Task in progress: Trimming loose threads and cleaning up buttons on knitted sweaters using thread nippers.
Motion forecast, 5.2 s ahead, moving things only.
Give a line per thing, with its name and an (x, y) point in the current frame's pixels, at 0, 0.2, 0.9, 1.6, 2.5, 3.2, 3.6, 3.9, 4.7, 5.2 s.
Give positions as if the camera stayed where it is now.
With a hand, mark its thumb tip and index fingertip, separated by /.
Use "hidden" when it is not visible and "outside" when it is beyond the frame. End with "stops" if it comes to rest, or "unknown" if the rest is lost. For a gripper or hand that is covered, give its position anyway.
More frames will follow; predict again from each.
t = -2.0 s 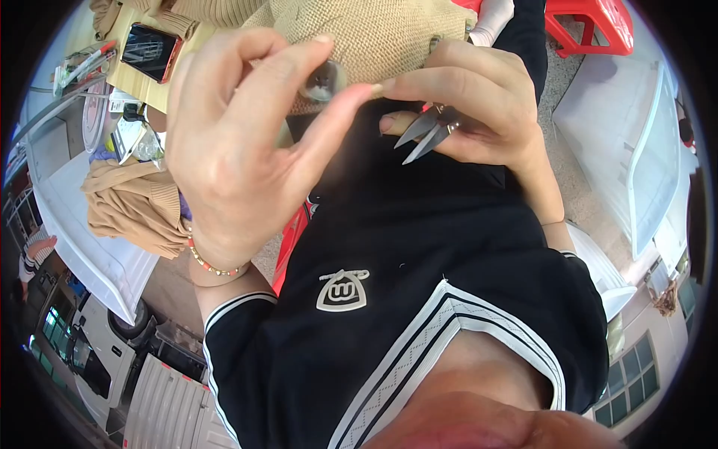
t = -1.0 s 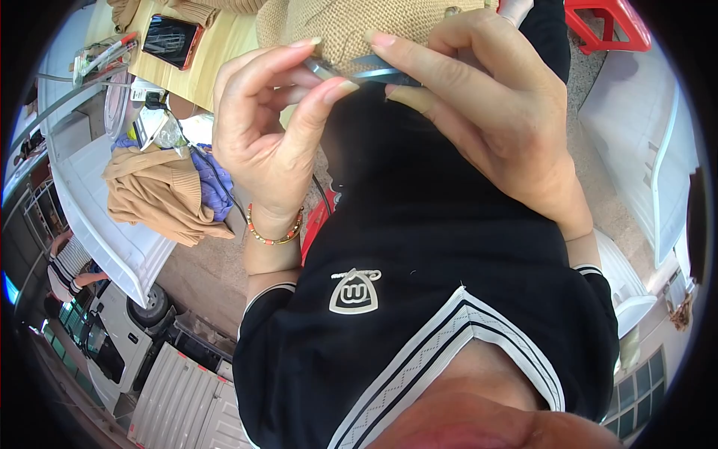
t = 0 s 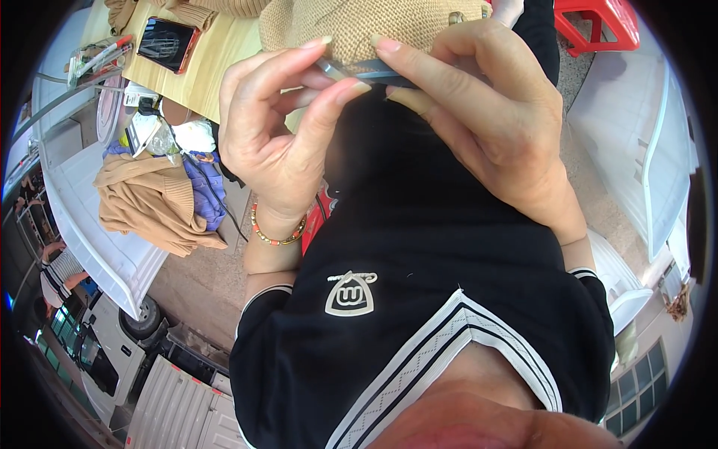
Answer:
metal thread nippers: (387, 74) (385, 70) (362, 75) (511, 38) (454, 70) (465, 38) (499, 40) (503, 76) (426, 10) (435, 62)
tan knitted sweater with buttons: (353, 22) (354, 19) (354, 22) outside outside outside (400, 7) (388, 17) (358, 33) (358, 18)
right hand: (415, 100)/(380, 43) (409, 95)/(376, 40) (406, 98)/(374, 45) (477, 63)/outside (442, 62)/(433, 41) (434, 65)/outside (464, 80)/outside (470, 90)/(459, 22) (412, 22)/outside (445, 95)/(418, 23)

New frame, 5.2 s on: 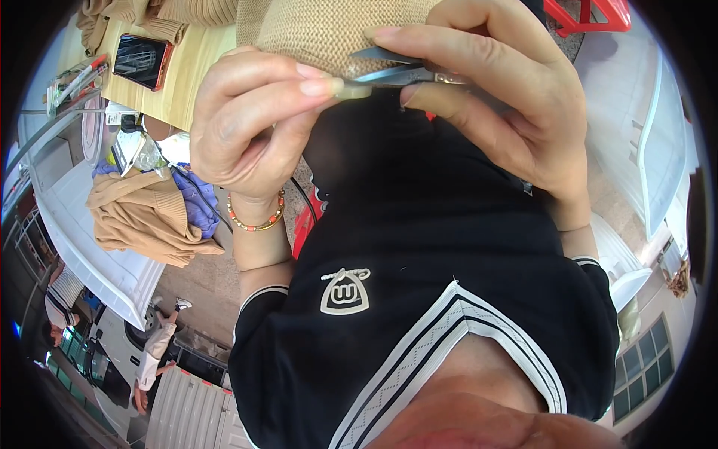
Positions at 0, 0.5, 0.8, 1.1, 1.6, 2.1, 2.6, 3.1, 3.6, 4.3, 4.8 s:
metal thread nippers: (413, 72) (378, 73) (371, 74) (411, 47) (501, 22) (467, 53) (413, 41) (381, 26) (428, 27) (398, 96) (378, 84)
tan knitted sweater with buttons: (325, 28) (320, 26) (317, 27) (319, 32) (357, 30) (372, 25) (346, 33) (328, 48) (349, 37) (332, 44) (324, 38)
left hand: (332, 93)/(321, 83) (344, 95)/(325, 90) (343, 95)/(323, 92) (343, 94)/(325, 84) (233, 81)/(220, 68) (324, 79)/(308, 32) (301, 63)/(292, 32) (279, 55)/(278, 27) (320, 81)/(307, 23) (300, 93)/(284, 75) (298, 92)/(291, 75)
right hand: (426, 106)/(392, 29) (392, 82)/(421, 54) (390, 70)/(428, 52) (427, 64)/(425, 14) (498, 36)/outside (450, 81)/(435, 13) (430, 72)/(400, 5) (416, 58)/(383, 2) (427, 60)/outside (420, 121)/(394, 56) (421, 117)/(393, 51)

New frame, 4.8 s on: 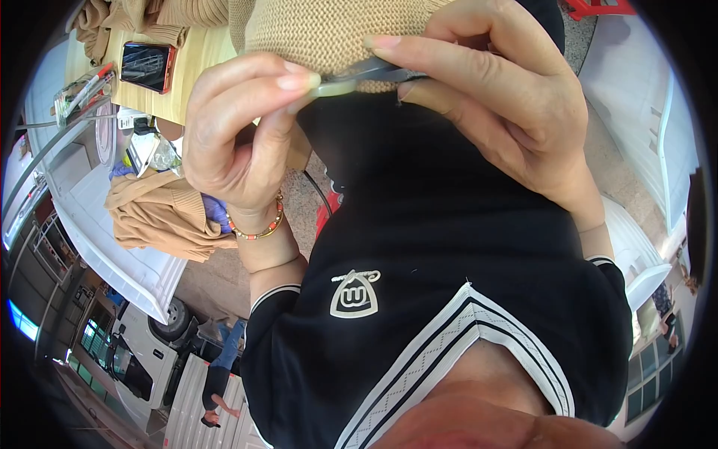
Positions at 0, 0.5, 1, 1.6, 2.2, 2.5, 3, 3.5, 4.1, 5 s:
metal thread nippers: (387, 73) (369, 76) (363, 67) (468, 32) (462, 34) (483, 24) (488, 43) (480, 60) (421, 81) (494, 31)
tan knitted sweater with buttons: (325, 29) (318, 28) outside hidden (316, 36) (346, 6) (359, 18) (337, 19) (324, 27) (350, 11)
left hand: (305, 86)/(294, 71) (309, 88)/(299, 77) (285, 89)/(274, 83) (329, 77)/(321, 25) (270, 88)/(242, 49) (326, 81)/(302, 32) (368, 95)/(403, 42) (370, 94)/(401, 74) (362, 88)/(364, 77) (339, 89)/(346, 59)
right hand: (435, 106)/(400, 38) (411, 99)/(379, 40) (416, 83)/(383, 40) (449, 56)/outside (450, 62)/outside (473, 58)/outside (476, 78)/(467, 1) (469, 98)/(456, 15) (444, 105)/(419, 34) (429, 62)/(438, 45)

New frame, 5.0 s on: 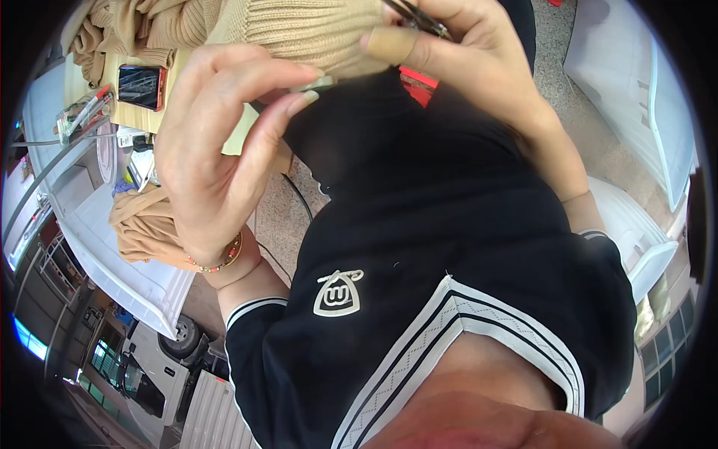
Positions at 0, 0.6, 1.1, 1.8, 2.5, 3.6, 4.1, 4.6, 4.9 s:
metal thread nippers: (417, 17) (416, 4) outside (379, 18) (378, 19) (375, 19) (368, 14) stops
tan knitted sweater with buttons: (292, 28) outside outside outside outside outside outside outside outside
left hand: (296, 94)/(295, 67) (301, 34)/(285, 3) (305, 30)/outside (292, 31)/(278, 4) (289, 31)/(278, 4) unknown
right hand: (363, 57)/(369, 41) outside (410, 36)/outside (397, 51)/outside (398, 51)/outside (396, 43)/outside (389, 41)/outside (385, 36)/outside (391, 39)/outside

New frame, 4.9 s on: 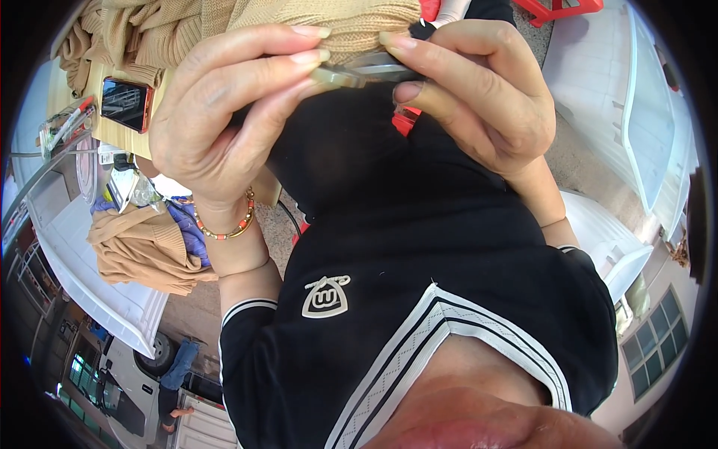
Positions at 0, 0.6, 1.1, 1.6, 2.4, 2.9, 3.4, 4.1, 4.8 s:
metal thread nippers: (384, 68) (382, 69) (381, 70) (376, 66) (378, 67) (379, 67) (374, 67) (374, 71) (416, 40)
tan knitted sweater with buttons: (258, 11) (263, 12) (264, 14) (261, 12) (263, 14) (260, 13) (256, 14) (258, 17) outside
left hand: (309, 77)/(307, 51) (309, 77)/(308, 51) (308, 76)/(306, 51) (311, 75)/(309, 49) (309, 73)/(307, 51) (310, 77)/(309, 51) (312, 77)/(307, 51) (318, 82)/(309, 55) (272, 84)/(283, 41)

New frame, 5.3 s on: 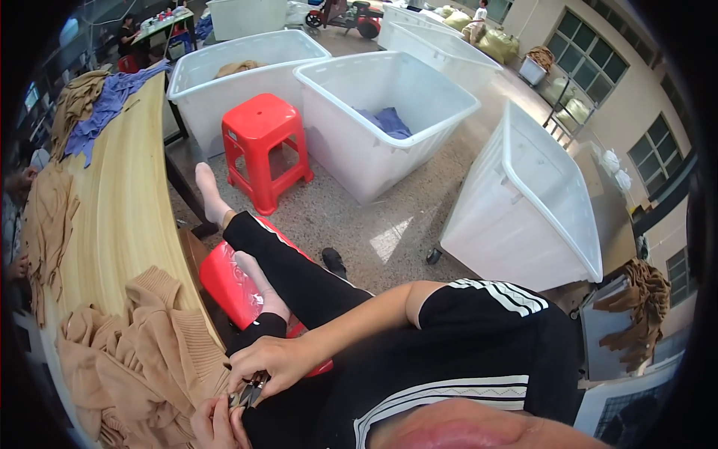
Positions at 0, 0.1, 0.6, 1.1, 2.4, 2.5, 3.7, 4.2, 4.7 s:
metal thread nippers: (252, 388) (245, 382) (226, 337) (261, 249) (251, 262) (262, 263) (225, 323) (224, 332) (219, 326)
tan knitted sweater with buttons: (146, 365) (142, 367) (125, 372) (142, 342) (139, 342) (143, 345) (148, 385) (150, 388) (144, 391)
left hand: (233, 413)/(222, 395) (229, 409)/(218, 393) (204, 379)/(200, 365) (222, 280)/(225, 272) (216, 292)/(213, 278) (223, 294)/(218, 277) (197, 341)/(196, 323) stops
right hand: (258, 404)/(233, 390) (249, 398)/(230, 387) (222, 359)/(216, 348) (248, 265)/(249, 263) (243, 291)/(226, 256) (247, 289)/(239, 277) (231, 332)/(206, 316) (232, 337)/(208, 324) (224, 331)/(204, 318)

